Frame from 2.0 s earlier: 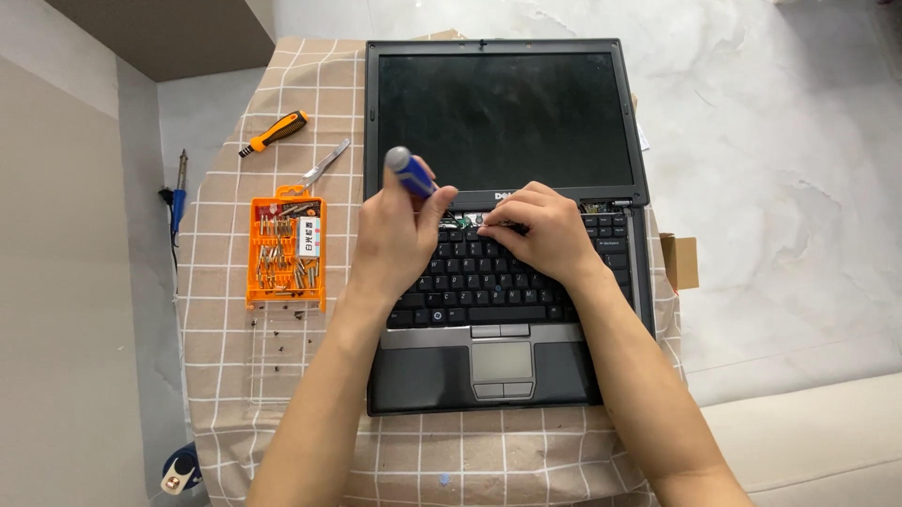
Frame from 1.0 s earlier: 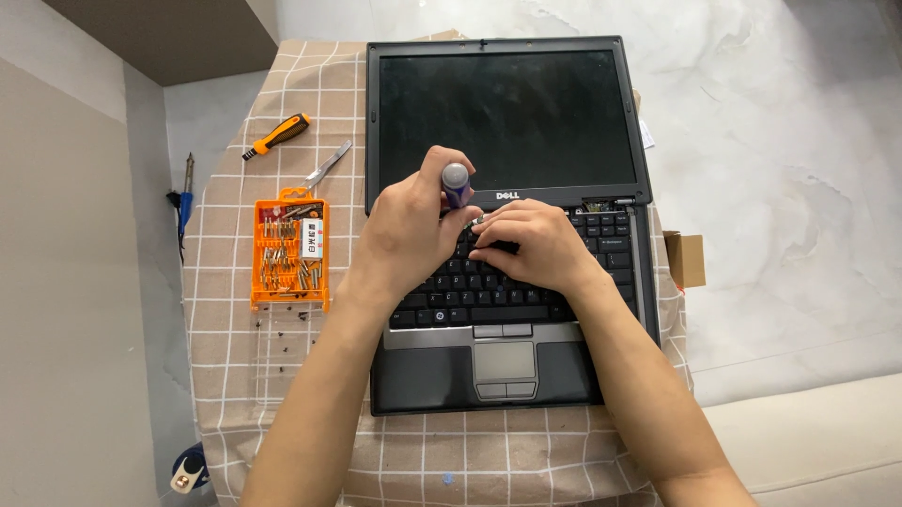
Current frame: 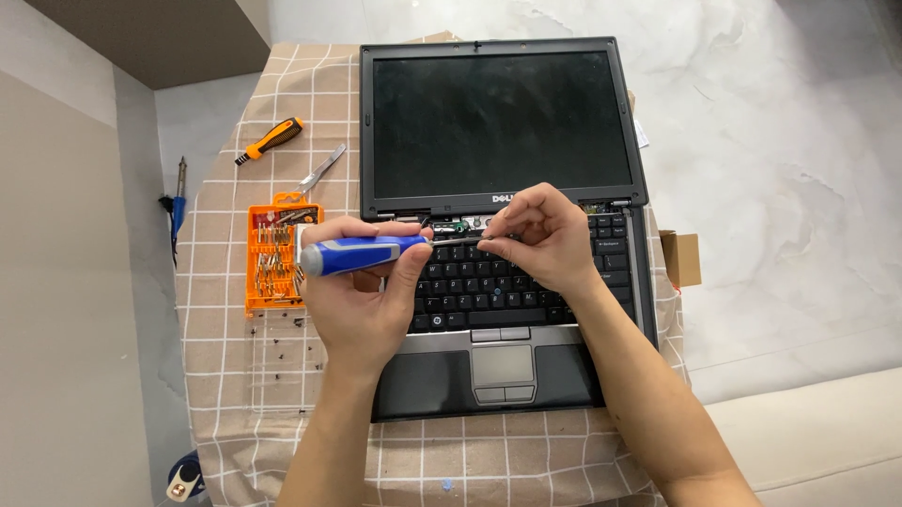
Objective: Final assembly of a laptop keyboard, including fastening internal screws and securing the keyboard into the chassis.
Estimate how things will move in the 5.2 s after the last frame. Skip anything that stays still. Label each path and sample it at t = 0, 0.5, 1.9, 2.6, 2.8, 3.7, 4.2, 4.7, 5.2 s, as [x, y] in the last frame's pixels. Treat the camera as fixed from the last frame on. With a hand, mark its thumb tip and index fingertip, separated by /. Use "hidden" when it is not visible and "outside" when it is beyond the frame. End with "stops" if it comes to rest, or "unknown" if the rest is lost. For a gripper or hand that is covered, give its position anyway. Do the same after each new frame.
blue and grey screwdriver: [378, 251] [412, 224] [462, 192] [468, 177] [475, 181] [461, 200] [453, 210] [459, 205] [466, 181]
left hand: [428, 241]/[379, 228] [457, 227]/[414, 213] [466, 216]/[462, 181] [507, 184]/[484, 145] [491, 190]/[502, 147] [501, 175]/[501, 148] [511, 191]/[506, 159] [510, 198]/[509, 156] [524, 173]/[517, 105]
right hand: [481, 243]/[503, 218] [473, 239]/[485, 218] [470, 268]/[481, 225] [469, 214]/[470, 224] [463, 218]/[470, 222] [456, 205]/[470, 183] [451, 206]/[467, 185] [454, 214]/[465, 193] [471, 210]/[467, 200]

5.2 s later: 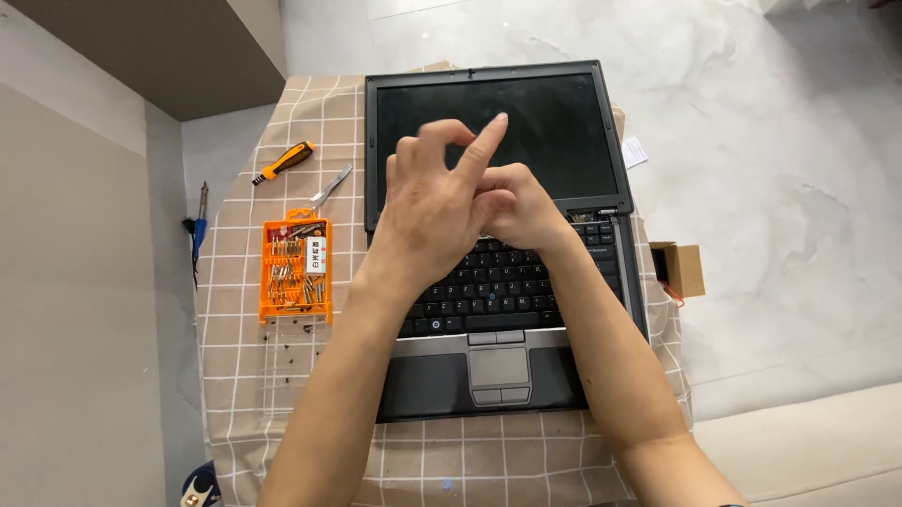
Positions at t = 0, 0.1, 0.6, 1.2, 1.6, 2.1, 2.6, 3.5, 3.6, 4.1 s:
blue and grey screwdriver: [456, 190] [457, 186] [461, 196] hidden hidden hidden [460, 203] [422, 198] [418, 201] [438, 202]
left hand: [505, 180]/[496, 121] [502, 180]/[481, 142] [493, 191]/[487, 166] [480, 185]/[489, 163] [474, 193]/[481, 177] [485, 205]/[492, 180] [484, 196]/[492, 145] [401, 186]/[413, 146] [396, 189]/[408, 147] [442, 206]/[439, 153]
right hand: [465, 218]/[460, 208] [457, 216]/[461, 204] [444, 218]/[448, 197] [434, 229]/[441, 191] [439, 225]/[463, 210] [445, 225]/[459, 210] [449, 225]/[462, 212] [467, 256]/[450, 224] [462, 258]/[448, 235] [458, 249]/[467, 244]

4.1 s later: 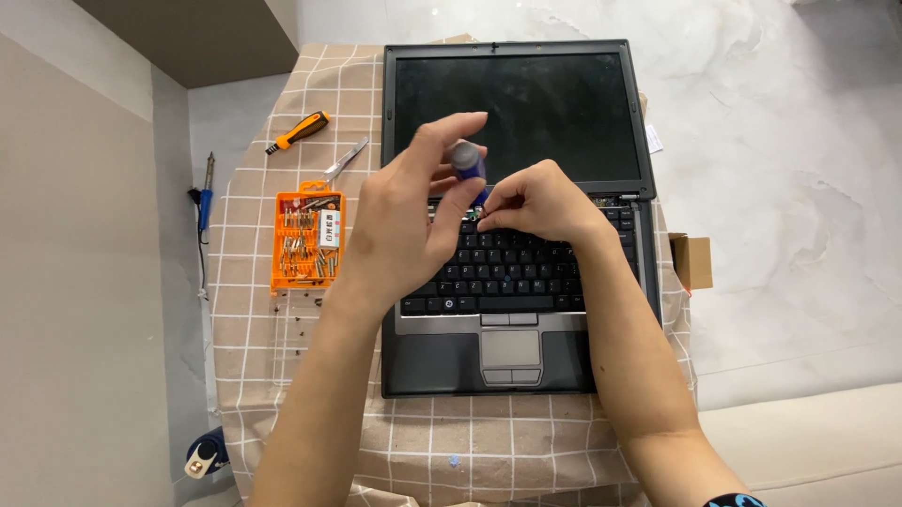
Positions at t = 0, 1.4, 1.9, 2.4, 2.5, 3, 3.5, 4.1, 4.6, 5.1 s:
blue and grey screwdriver: [472, 173] [459, 239] [369, 161] [356, 179] [354, 178] [352, 183] [351, 186] [349, 188] [344, 186] [340, 184]
left hand: [475, 178]/[477, 121] [476, 252]/[471, 224] [456, 256]/[497, 217] [461, 252]/[462, 221] stops
right hand: [479, 227]/[488, 223] [512, 200]/[513, 190] [513, 200]/[517, 190] [512, 200]/[518, 191] [513, 203]/[517, 194] [490, 245]/[494, 240] [505, 226]/[494, 231] [495, 242]/[498, 237] [487, 250]/[504, 240] [490, 242]/[501, 238]

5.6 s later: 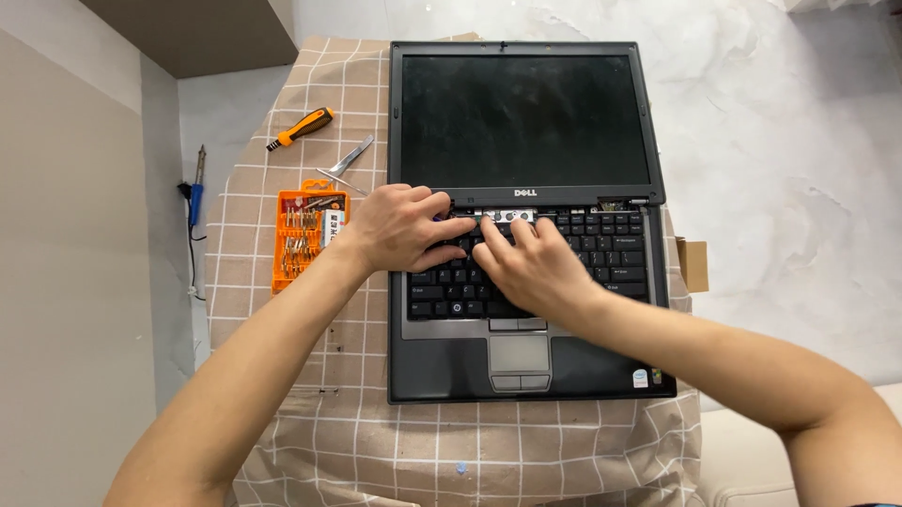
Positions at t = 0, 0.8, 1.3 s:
blue and grey screwdriver: [355, 190] [355, 190] [466, 222]
left hand: [466, 253]/[463, 227] [465, 252]/[463, 227] [473, 221]/[487, 195]
right hand: [497, 258]/[493, 251] [489, 247]/[484, 240] [519, 248]/[533, 232]

